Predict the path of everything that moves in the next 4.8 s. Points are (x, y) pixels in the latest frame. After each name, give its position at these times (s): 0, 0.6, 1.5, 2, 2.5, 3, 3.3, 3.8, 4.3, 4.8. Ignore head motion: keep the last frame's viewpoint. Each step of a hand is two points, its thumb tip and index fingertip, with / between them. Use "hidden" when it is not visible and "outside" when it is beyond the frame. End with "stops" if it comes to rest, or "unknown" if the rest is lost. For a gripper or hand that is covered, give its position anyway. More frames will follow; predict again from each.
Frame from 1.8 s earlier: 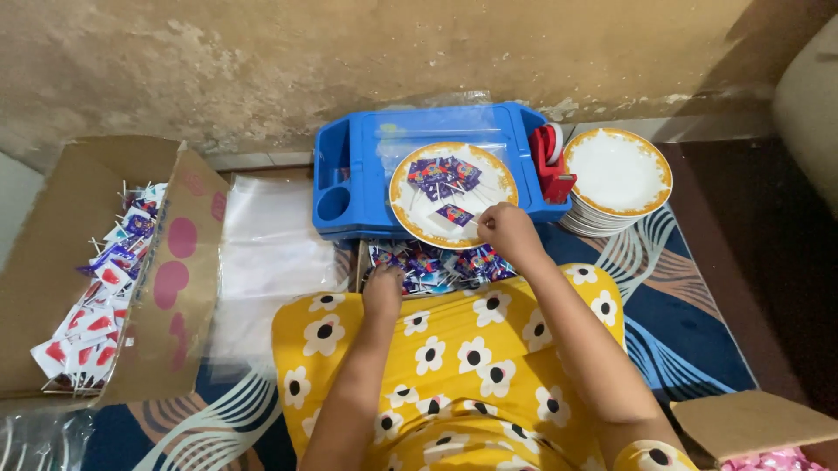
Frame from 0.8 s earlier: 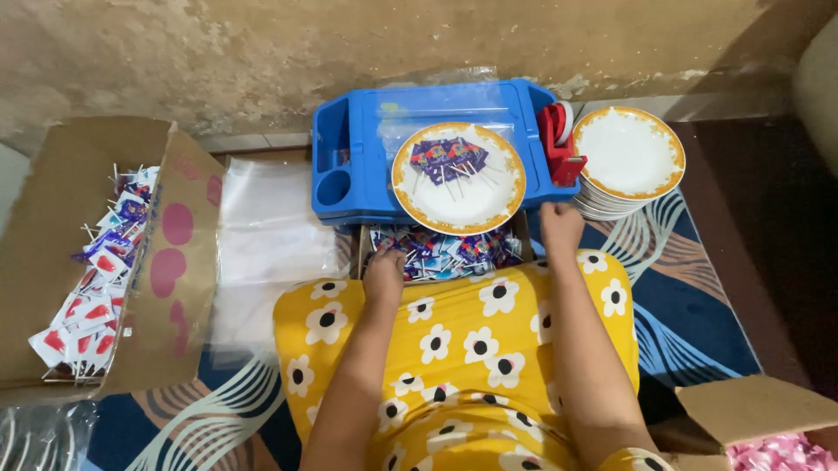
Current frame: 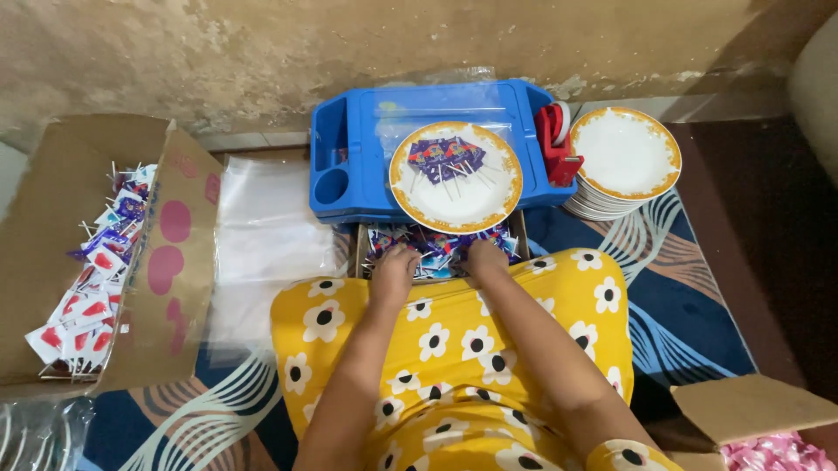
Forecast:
purple wrapped lollipop: (440, 243) (458, 220) (412, 174) (419, 173) stops
purple wrapped lollipop: hidden hidden hidden hidden hidden (447, 251) (484, 239) (496, 180) (488, 166) (491, 169)
left hand: (419, 262)/(419, 259) (431, 243)/(429, 240) (406, 200)/(400, 198) (372, 207)/(370, 207) (411, 257)/(405, 254) (407, 257)/(404, 257) stops
right hand: (464, 269)/(474, 262) (463, 261)/(472, 259) (461, 258)/(472, 258) (466, 257)/(473, 254) (466, 262)/(474, 257) (467, 261)/(466, 260) (516, 247)/(515, 240) (520, 189)/(518, 188) (508, 175)/(506, 176) (510, 179)/(510, 182)

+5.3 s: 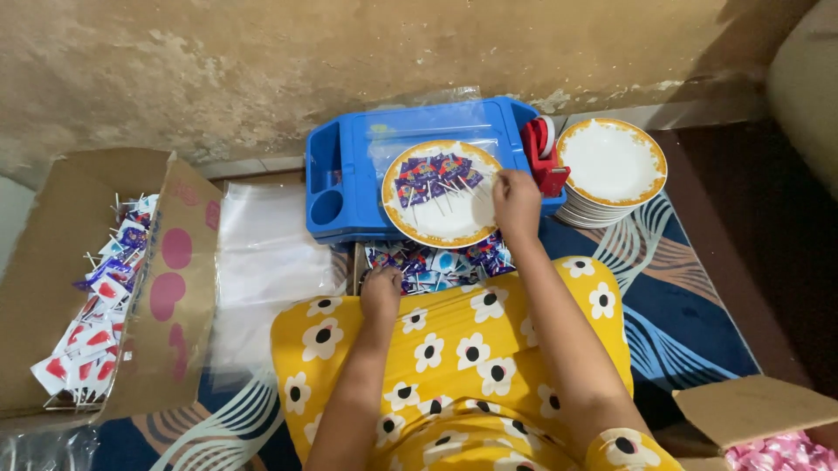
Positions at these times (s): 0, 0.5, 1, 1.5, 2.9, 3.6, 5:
purple wrapped lollipop: hidden hidden hidden (475, 267) (460, 185) (465, 175) (465, 175)
left hand: (401, 279)/(400, 278) (398, 275)/(396, 273) (398, 276)/(395, 274) (398, 275)/(395, 273) (402, 279)/(398, 276) (402, 275)/(398, 273) (428, 247)/(424, 248)
right hand: (500, 183)/(498, 177) (470, 259)/(466, 256) (457, 271)/(455, 273) (501, 265)/(494, 270) (476, 194)/(475, 197) (549, 209)/(544, 210) (473, 259)/(475, 262)

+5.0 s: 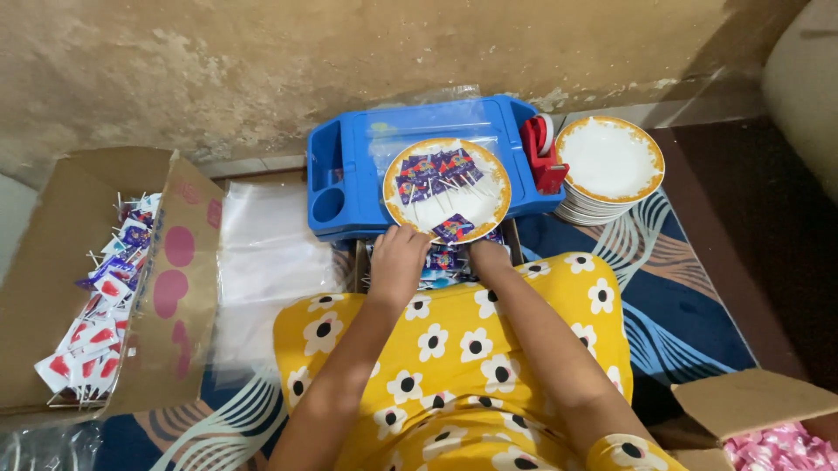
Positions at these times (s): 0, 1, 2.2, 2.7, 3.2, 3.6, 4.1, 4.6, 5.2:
purple wrapped lollipop: (453, 229) (410, 183) stops
purple wrapped lollipop: hidden hidden hidden hidden (433, 255) (454, 207) (457, 173) stops
left hand: (431, 242)/(427, 243) (405, 201)/(399, 200) (414, 264)/(408, 262) (407, 263)/(392, 267) (395, 274)/(389, 271) (389, 266)/(390, 268) (400, 273)/(399, 271) stops
right hand: (475, 256)/(477, 259) (472, 261)/(473, 258) (471, 261)/(473, 262) (471, 258)/(472, 259) (475, 261)/(474, 259) (490, 214)/(492, 217) (471, 182)/(476, 184) (533, 186)/(528, 191) (490, 237)/(497, 240)

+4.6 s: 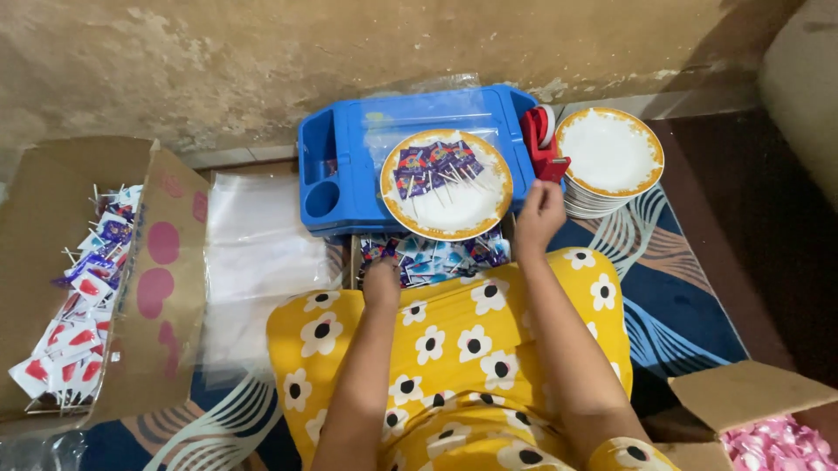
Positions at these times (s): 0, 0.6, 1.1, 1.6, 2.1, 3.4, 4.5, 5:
purple wrapped lollipop: hidden hidden (395, 247) (492, 265) (441, 200) (410, 176) stops
left hand: (400, 272)/(398, 269) (402, 266)/(401, 263) (406, 265)/(405, 262) (463, 286)/(464, 283) (423, 224)/(424, 226) (400, 249)/(394, 249) (397, 251)/(387, 250) (396, 278)/(401, 278)
right hand: (537, 181)/(531, 187) (489, 231)/(495, 235) (491, 244)/(491, 241) (495, 245)/(496, 245) (493, 247)/(500, 248) (485, 250)/(487, 250) stops

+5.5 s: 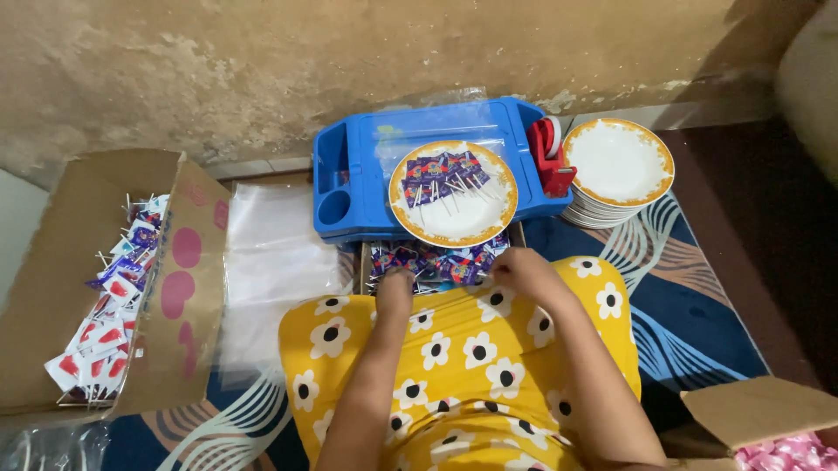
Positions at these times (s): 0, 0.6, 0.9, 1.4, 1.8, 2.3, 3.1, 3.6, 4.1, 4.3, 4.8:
purple wrapped lollipop: (461, 270) (474, 189) (468, 164) (464, 156) stops
purple wrapped lollipop: hidden hidden hidden hidden hidden (400, 256) (480, 244) (447, 205) (410, 183) stops
left hand: (410, 280)/(414, 281) (412, 280)/(414, 279) (413, 280)/(413, 279) (411, 277)/(412, 275) (411, 276)/(412, 276) (411, 276)/(413, 276) (450, 272)/(453, 266) (428, 231)/(428, 228) (399, 210)/(398, 208) (410, 206)/(402, 204) (380, 259)/(379, 257)
right hand: (498, 278)/(493, 278) (497, 207)/(495, 206) (487, 185)/(487, 184) (557, 206)/(547, 217) (508, 264)/(510, 267) (491, 266)/(497, 267) stops

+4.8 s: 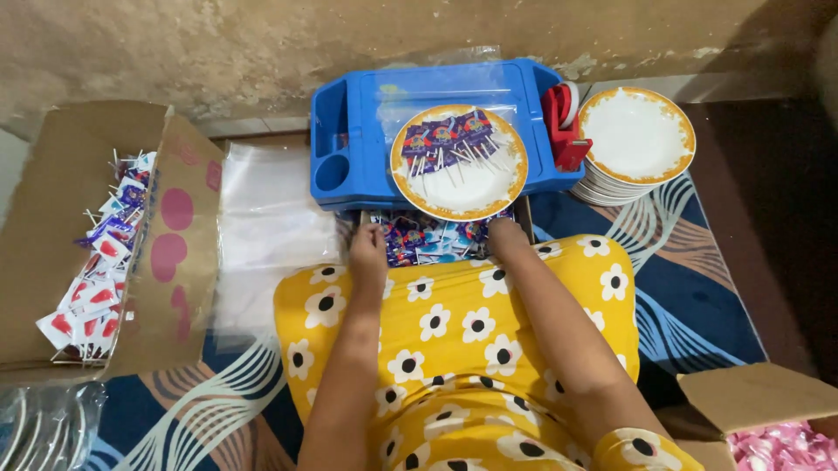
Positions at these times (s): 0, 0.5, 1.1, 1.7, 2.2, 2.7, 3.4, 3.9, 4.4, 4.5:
purple wrapped lollipop: hidden hidden (439, 249) (469, 173) (476, 128) (481, 120) stops
purple wrapped lollipop: hidden hidden hidden hidden hidden hidden hidden (491, 248) (462, 174) (450, 159)
left hand: (383, 230)/(381, 228) (424, 258)/(407, 263) (402, 254)/(397, 247) (398, 249)/(397, 248) (398, 247)/(399, 248) (400, 244)/(401, 245) (407, 245)/(409, 243) (465, 257)/(467, 254) (442, 190)/(441, 190) (434, 178)/(431, 178)
right hand: (491, 244)/(496, 241) (493, 246)/(496, 242) (468, 252)/(466, 251) (497, 183)/(491, 187) (487, 150)/(482, 148) (565, 185)/(565, 181) (479, 247)/(486, 245) (486, 243)/(486, 229) (488, 246)/(489, 243) (488, 247)/(489, 244)

